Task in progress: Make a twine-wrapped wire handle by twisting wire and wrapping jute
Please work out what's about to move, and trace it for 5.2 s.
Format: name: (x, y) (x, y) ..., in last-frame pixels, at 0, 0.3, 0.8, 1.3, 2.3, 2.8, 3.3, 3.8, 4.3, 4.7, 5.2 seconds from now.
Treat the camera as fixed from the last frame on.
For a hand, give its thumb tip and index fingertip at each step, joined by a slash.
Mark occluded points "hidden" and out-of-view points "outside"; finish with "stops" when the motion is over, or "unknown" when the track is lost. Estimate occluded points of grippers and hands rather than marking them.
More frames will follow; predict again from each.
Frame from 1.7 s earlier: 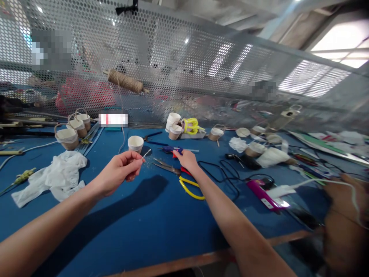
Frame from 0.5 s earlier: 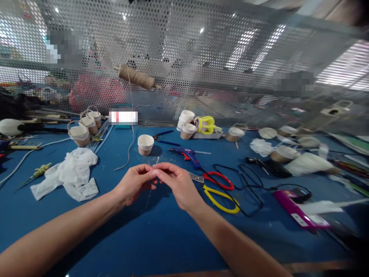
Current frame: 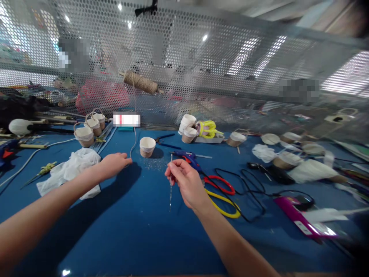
thin twisted wire: (171, 182) (171, 184) (173, 184) (177, 182) (166, 190) (164, 191) (165, 193) stops
jute twine strand: (134, 144) (129, 140) (136, 136) (162, 171) (137, 149) (135, 151) stops
spool of jute twine: (141, 82) (141, 82) (141, 82) (154, 77) (141, 91) stops
left hand: (122, 162)/(129, 166) (125, 166)/(124, 172) (148, 162)/(147, 164) (199, 243)/(184, 238) (157, 165)/(149, 170) (161, 172)/(156, 175) (163, 174)/(158, 177) (162, 172)/(158, 176) (162, 172)/(158, 176) (162, 172)/(159, 175) (164, 174)/(159, 177)
right hand: (169, 163)/(170, 169) (168, 166)/(169, 172) (170, 167)/(170, 172) (177, 164)/(176, 167) (164, 177)/(164, 179) (163, 179)/(163, 183) (163, 180)/(163, 184) (162, 181)/(162, 184) (164, 179)/(164, 172) (164, 180)/(164, 173) (162, 181)/(164, 181)

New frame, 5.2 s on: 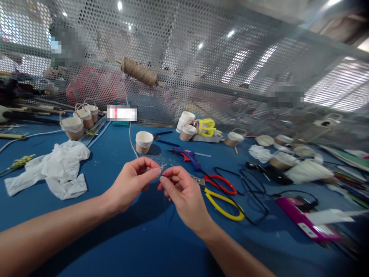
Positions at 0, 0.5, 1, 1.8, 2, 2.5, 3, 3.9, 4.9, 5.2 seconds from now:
thin twisted wire: (162, 192) (161, 193) (160, 194) (156, 196) (154, 196) (150, 199) (149, 205) (150, 201) (148, 218) (151, 204)
left hand: (163, 169)/(157, 173) (165, 171)/(157, 172) (164, 171)/(158, 173) (166, 173)/(159, 176) (166, 173)/(159, 176) (166, 175)/(160, 178) (167, 173)/(159, 177) (166, 175)/(159, 177) (170, 183)/(162, 186) (169, 182)/(162, 183)
right hand: (161, 177)/(163, 178) (161, 178)/(163, 180) (160, 178)/(163, 180) (170, 174)/(166, 173) (171, 174)/(166, 173) (170, 175)/(167, 175) (172, 175)/(169, 172) (172, 173)/(167, 173) (170, 174)/(168, 174) (168, 173)/(168, 175)

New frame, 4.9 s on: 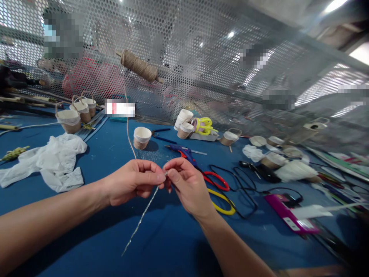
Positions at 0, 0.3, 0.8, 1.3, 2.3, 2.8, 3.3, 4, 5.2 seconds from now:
thin twisted wire: (145, 210) (148, 197) (161, 174) (122, 164) (123, 157) (158, 167) (142, 183) (158, 172) (157, 174)
left hand: (168, 177)/(160, 180) (167, 176)/(160, 177) (156, 178)/(156, 183) (160, 184)/(157, 187) (156, 180)/(159, 179) (153, 170)/(156, 174) (160, 170)/(155, 172) (159, 171)/(155, 177) (162, 175)/(155, 178)
right hand: (167, 168)/(166, 169) (166, 167)/(166, 169) (165, 170)/(167, 168) (165, 177)/(166, 169) (164, 174)/(161, 171) (167, 165)/(162, 169) (165, 166)/(162, 168) stops

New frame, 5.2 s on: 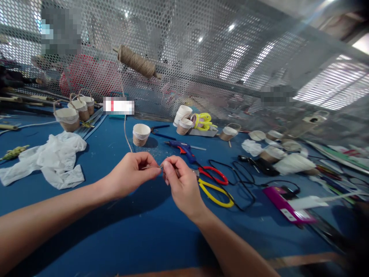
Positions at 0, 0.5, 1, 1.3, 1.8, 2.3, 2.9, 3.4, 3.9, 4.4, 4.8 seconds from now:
thin twisted wire: (157, 169) (132, 191) (136, 190) (138, 191) (137, 193) (136, 193) (158, 168) (161, 162) (164, 169) (142, 189) (143, 193)
right hand: (165, 163)/(163, 168) (166, 161)/(164, 164) (170, 159)/(163, 160) (173, 158)/(164, 165) (173, 159)/(165, 165) (166, 163)/(166, 170) (170, 159)/(167, 167) (170, 157)/(173, 165) (175, 154)/(172, 166) (166, 162)/(168, 170) (167, 160)/(164, 167)

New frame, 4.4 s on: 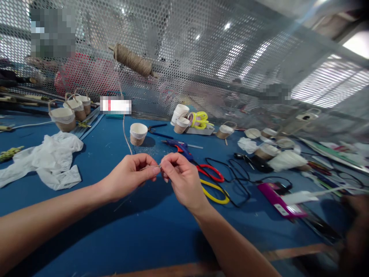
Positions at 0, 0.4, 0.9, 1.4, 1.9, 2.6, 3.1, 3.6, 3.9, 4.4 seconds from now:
thin twisted wire: (138, 188) (139, 191) (140, 194) (139, 191) (152, 163) (146, 153) (127, 177) (126, 176) (127, 174) (136, 154)
blue hot glue gun: (182, 148) (182, 148) (182, 148) (182, 148) (184, 148) (196, 144) (193, 166) (192, 168) stops
jute twine strand: (125, 136) (126, 135) (127, 134) (126, 134) (121, 131) (119, 127) (124, 127) (122, 127) (121, 127) (119, 128)
left hand: (163, 167)/(155, 173) (162, 167)/(153, 175) (162, 168)/(153, 175) (163, 166)/(152, 174) (157, 163)/(150, 169) (151, 154)/(145, 158) (150, 149)/(142, 157) (149, 150)/(141, 156) (148, 150)/(141, 156) (147, 153)/(141, 157)
right hand: (162, 160)/(164, 168) (164, 159)/(161, 166) (166, 156)/(159, 165) (163, 157)/(158, 163) (184, 140)/(186, 147) (184, 152)/(184, 155) (178, 170)/(176, 173) (183, 175)/(172, 175) (187, 175)/(170, 174) (182, 172)/(173, 174)

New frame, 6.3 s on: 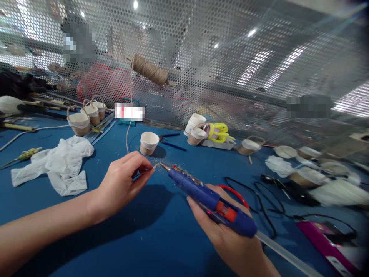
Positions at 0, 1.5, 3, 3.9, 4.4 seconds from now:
thin twisted wire: (147, 171) (132, 197) (135, 193) (151, 210) (178, 218)
blue hot glue gun: (210, 202) (216, 198) (214, 161) (204, 169) (204, 169)
jute twine strand: (127, 138) (130, 140) (127, 140) (129, 141) (137, 141)
left hand: (150, 171)/(150, 173) (159, 169)/(151, 175) (159, 171)/(151, 176) (167, 182)/(159, 184) (177, 181)/(167, 182)
right hand: (193, 198)/(191, 201) (204, 205)/(183, 201) (199, 161)/(200, 168) (173, 169)/(170, 178) (172, 193)/(168, 202)

